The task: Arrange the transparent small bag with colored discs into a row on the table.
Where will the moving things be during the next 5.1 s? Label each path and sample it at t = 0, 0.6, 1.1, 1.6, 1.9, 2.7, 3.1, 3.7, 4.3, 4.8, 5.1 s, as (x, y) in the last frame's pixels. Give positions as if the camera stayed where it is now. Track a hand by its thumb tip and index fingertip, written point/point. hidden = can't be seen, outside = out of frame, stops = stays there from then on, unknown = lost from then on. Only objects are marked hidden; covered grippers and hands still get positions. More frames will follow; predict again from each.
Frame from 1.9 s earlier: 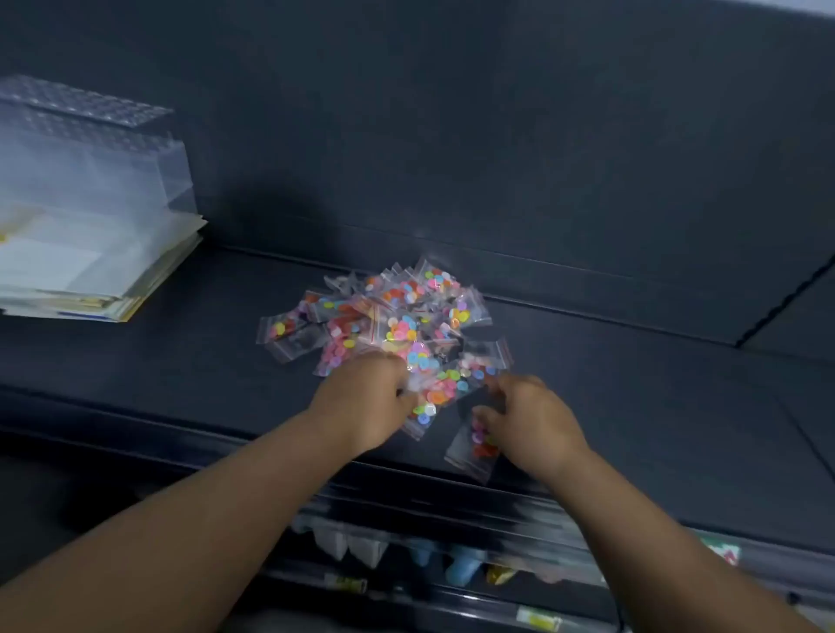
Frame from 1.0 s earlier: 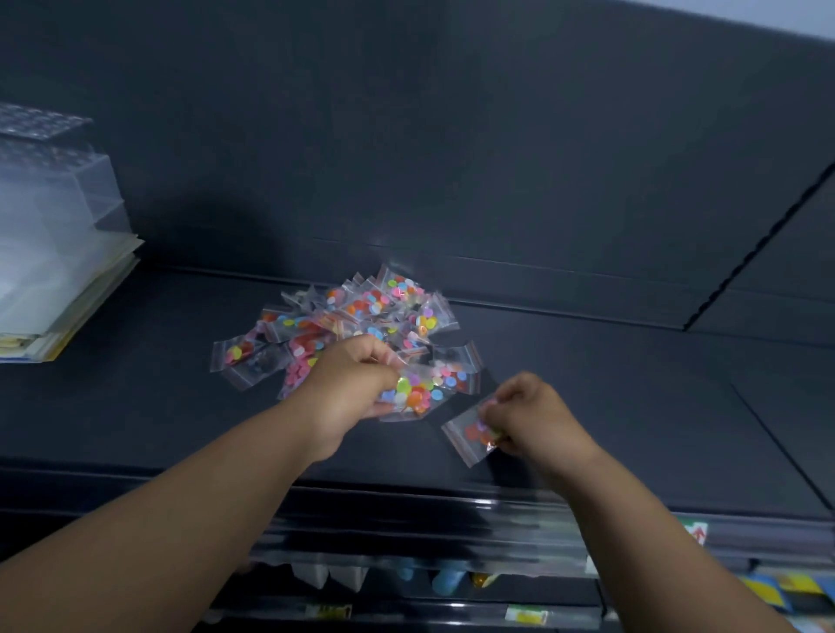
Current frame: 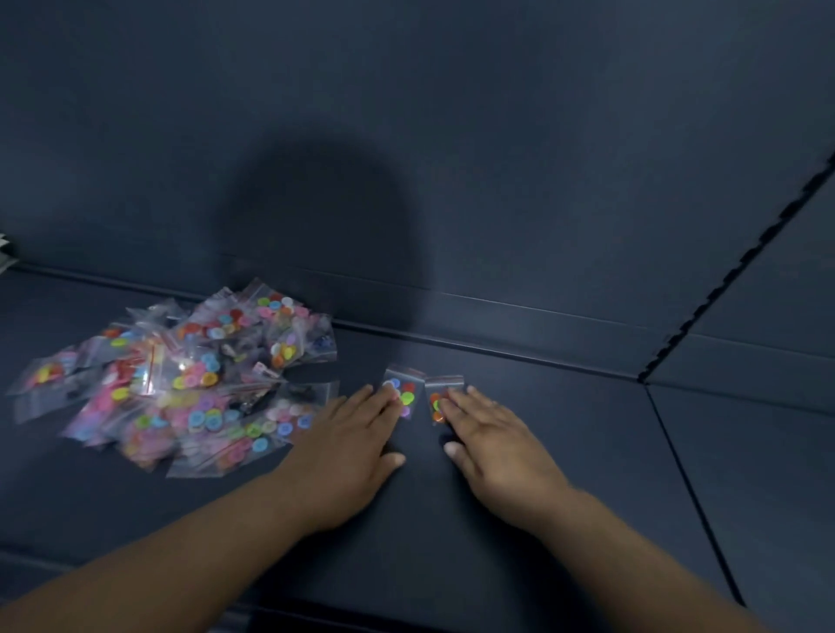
small clear bag of colored discs: (402, 392) (400, 363) (397, 359) (388, 356) stops
small clear bag of colored discs: (444, 398) (439, 367) (432, 363) (438, 363) stops
small clear bag of colored discs: hidden hidden hidden hidden hidden hidden hidden (184, 412) (273, 404) (313, 360) (315, 354)
small clear bag of colored discs: hidden hidden hidden (295, 428) (240, 424) (129, 408) (222, 393) (235, 379) (325, 405) (445, 414) (505, 398)
pile of small clear bags of discs: (189, 381) (189, 381) (189, 381) (186, 373) (156, 363) (67, 349) (76, 357) stops
left hand: (408, 444)/(402, 387) (426, 409)/(411, 353) (408, 387)/(401, 335) (279, 419)/(258, 359) (220, 406)/(207, 337) (105, 395)/(134, 358) (124, 406)/(129, 405) (149, 444)/(164, 432) (245, 412)/(259, 390) (325, 391)/(328, 356) (335, 396)/(340, 354)
right hand: (444, 437)/(438, 387) (425, 404)/(434, 353) (415, 385)/(427, 336) (258, 353)/(267, 312) (199, 348)/(225, 312) (118, 372)/(166, 322) (220, 377)/(247, 325) (245, 410)/(233, 391) (321, 468)/(319, 430) (427, 471)/(438, 441) (485, 449)/(497, 419)

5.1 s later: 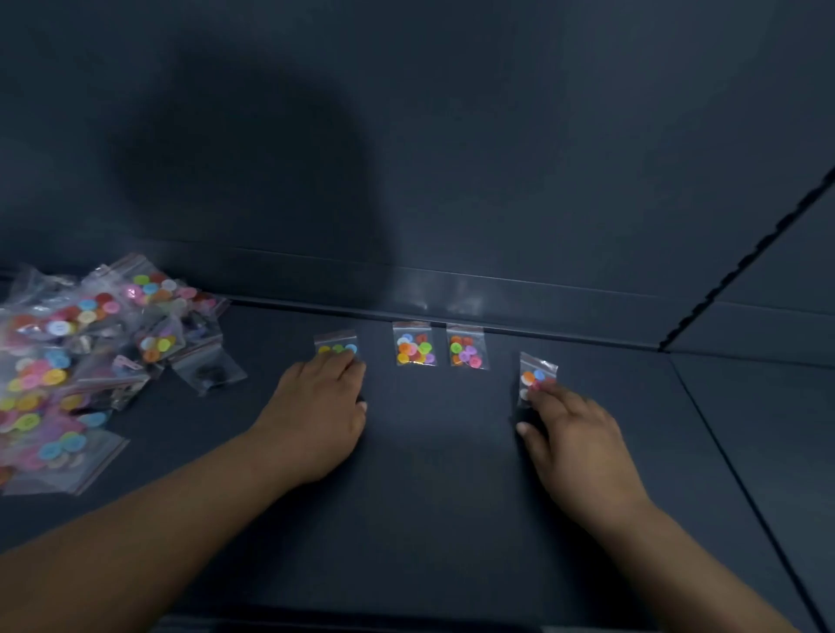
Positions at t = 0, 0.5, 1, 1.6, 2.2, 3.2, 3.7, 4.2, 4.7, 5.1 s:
small clear bag of colored discs: (415, 345) (415, 345) (416, 346) (389, 346) stops
small clear bag of colored discs: (467, 348) (467, 348) (465, 345) (428, 343) stops
small clear bag of colored discs: (337, 348) (356, 329) (360, 332) (331, 327) (334, 328) (332, 337) stops
small clear bag of colored discs: (536, 378) (512, 346) (510, 344) (472, 339) (472, 340) (478, 347) stops
small clear bag of colored discs: hidden hidden hidden hidden hidden hidden hidden hidden (117, 243) (221, 307)
small clear bag of colored discs: hidden hidden hidden hidden hidden hidden (142, 283) (153, 288) (150, 240) (244, 301)
left hand: (369, 393)/(366, 347) (377, 374)/(382, 324) (429, 401)/(422, 337) (388, 404)/(393, 343) (380, 397)/(368, 326) (279, 359)/(254, 318) (85, 287)/(78, 269) (131, 278)/(117, 279) (129, 232)/(117, 224) (250, 273)/(232, 270)
right hand: (526, 433)/(533, 401) (498, 384)/(506, 347) (462, 390)/(461, 343) (418, 393)/(421, 340) (431, 381)/(451, 338) (315, 361)/(316, 320) (175, 283)/(193, 275) (192, 300)/(179, 303) (168, 247)/(157, 221) (229, 292)/(242, 293)

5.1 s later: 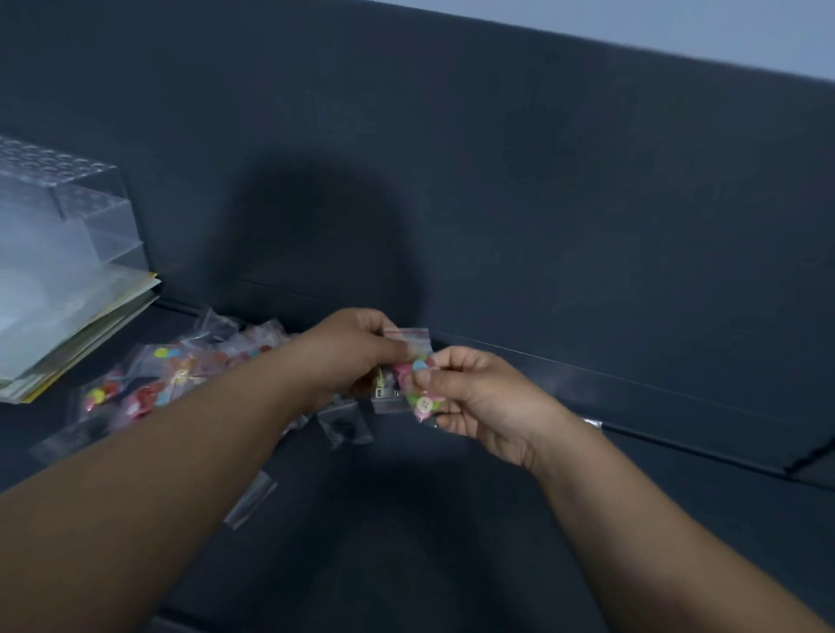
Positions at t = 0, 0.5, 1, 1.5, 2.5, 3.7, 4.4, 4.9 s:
small clear bag of colored discs: (415, 386) (417, 399) (442, 409) (617, 453) (642, 459) stops
small clear bag of colored discs: (420, 378) (431, 375) (469, 391) (667, 466) (687, 471) stops
small clear bag of metal pieces: (389, 385) (312, 372) (276, 406) hidden hidden hidden hidden hidden
left hand: (417, 350)/(405, 347) (293, 378)/(304, 346) (448, 435)/(453, 426) (618, 475)/(627, 461) (675, 511)/(663, 453) (421, 460)/(402, 409) (175, 416)/(160, 405) (167, 442)/(161, 439)
right hand: (409, 369)/(415, 370) (424, 394)/(429, 393) (467, 410)/(472, 409) (672, 490)/(680, 482) (708, 522)/(674, 467) (479, 442)/(468, 394) (207, 394)/(212, 381) (197, 408)/(197, 383)

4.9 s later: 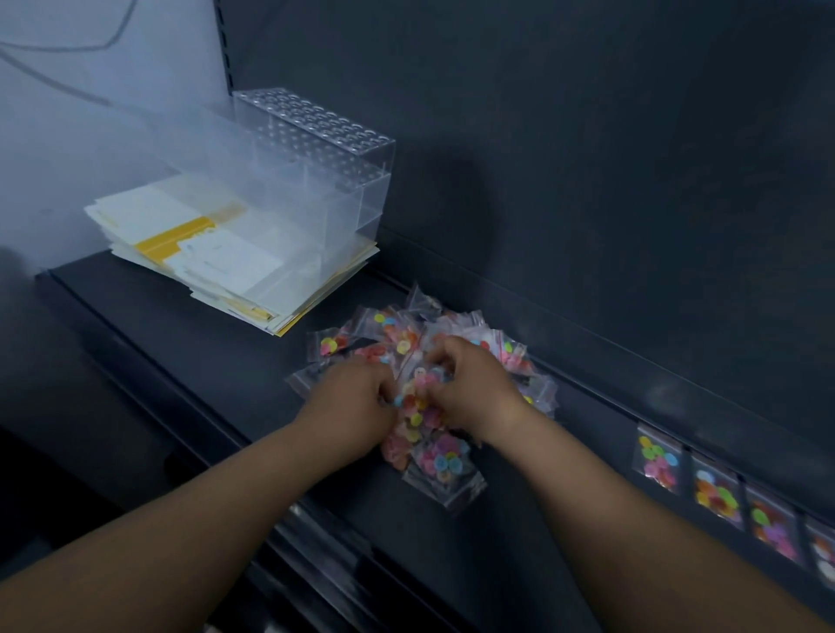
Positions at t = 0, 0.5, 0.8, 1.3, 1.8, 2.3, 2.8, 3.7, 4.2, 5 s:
small clear bag of colored discs: (424, 382) (499, 369) (661, 422) outside outside outside outside outside stops
small clear bag of colored discs: (402, 389) (456, 370) (558, 416) (822, 539) outside outside outside outside outside outside
left hand: (396, 410)/(395, 406) (449, 374)/(454, 366) (560, 405)/(577, 379) outside outside outside outside outside outside outside
right hand: (420, 384)/(422, 360) (496, 363)/(496, 343) (666, 420)/(695, 418) outside outside outside outside outside outside outside

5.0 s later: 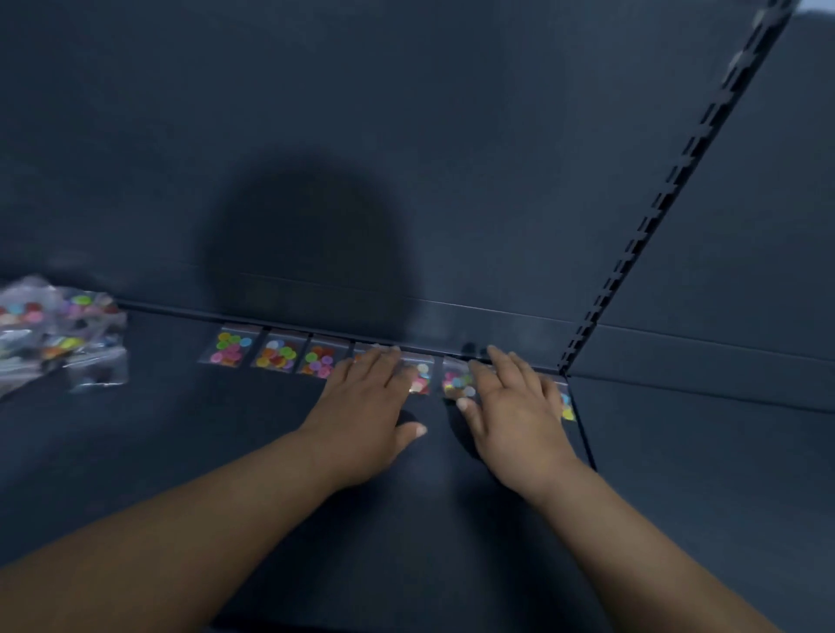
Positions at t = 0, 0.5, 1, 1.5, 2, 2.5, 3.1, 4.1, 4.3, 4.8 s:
small clear bag of colored discs: hidden hidden hidden outside outside (171, 422) (183, 394) (165, 394) (164, 400) (164, 400)
small clear bag of colored discs: hidden hidden outside outside outside (194, 438) (202, 439) (240, 430) (236, 428) (247, 417)
small clear bag of colored discs: hidden hidden hidden outside (40, 381) (245, 431) (277, 427) (304, 424) (305, 423) (313, 411)
left hand: (427, 415)/(416, 351) (168, 390)/(149, 323) outside outside outside (133, 416)/(144, 359) (154, 432)/(202, 405) (196, 483)/(224, 458) (224, 485)/(255, 428) (224, 495)/(252, 450)
right hand: (462, 391)/(471, 354) (190, 378)/(201, 331) outside outside outside (220, 428)/(210, 403) (281, 420)/(280, 400) (280, 432)/(280, 422) (287, 441)/(291, 423) (289, 455)/(285, 417)

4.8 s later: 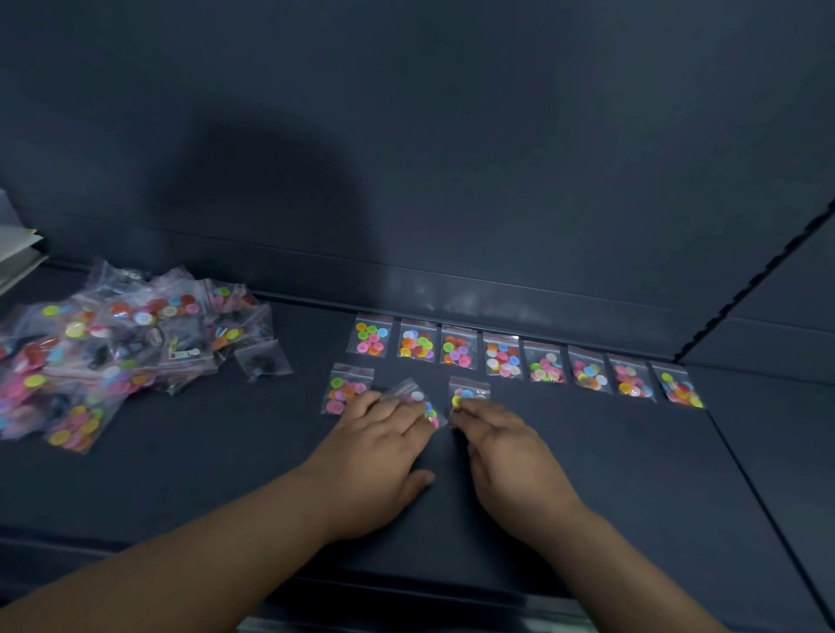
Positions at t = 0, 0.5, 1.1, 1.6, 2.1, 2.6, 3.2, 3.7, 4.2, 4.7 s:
small clear bag of colored discs: (347, 390) (347, 389) (352, 389) (364, 389) (358, 382) stops
small clear bag of colored discs: (417, 406) (410, 395) (406, 389) (407, 379) (400, 391) (400, 391) (400, 391) (400, 391) hidden hidden
small clear bag of colored discs: hidden hidden hidden hidden hidden (78, 383) (97, 389) (72, 363) (381, 397) (545, 437)
small clear bag of mostly pink discs: hidden hidden hidden hidden hidden (8, 399) (11, 400) (34, 369) (315, 385) (450, 414)
left hand: (433, 479)/(423, 436) (433, 457)/(432, 395) (364, 440)/(354, 403) (357, 430)/(364, 363) (71, 428)/(61, 385) (8, 430)/(4, 434) outside (46, 379)/(36, 366) (311, 400)/(316, 376) (454, 406)/(451, 405)
right hand: (475, 442)/(447, 405) (453, 429)/(443, 384) (395, 435)/(388, 387) (376, 427)/(373, 385) (119, 432)/(132, 392) (77, 443)/(82, 435) (117, 387)/(91, 358) (76, 389)/(74, 349) (384, 400)/(386, 349) (562, 438)/(562, 403)

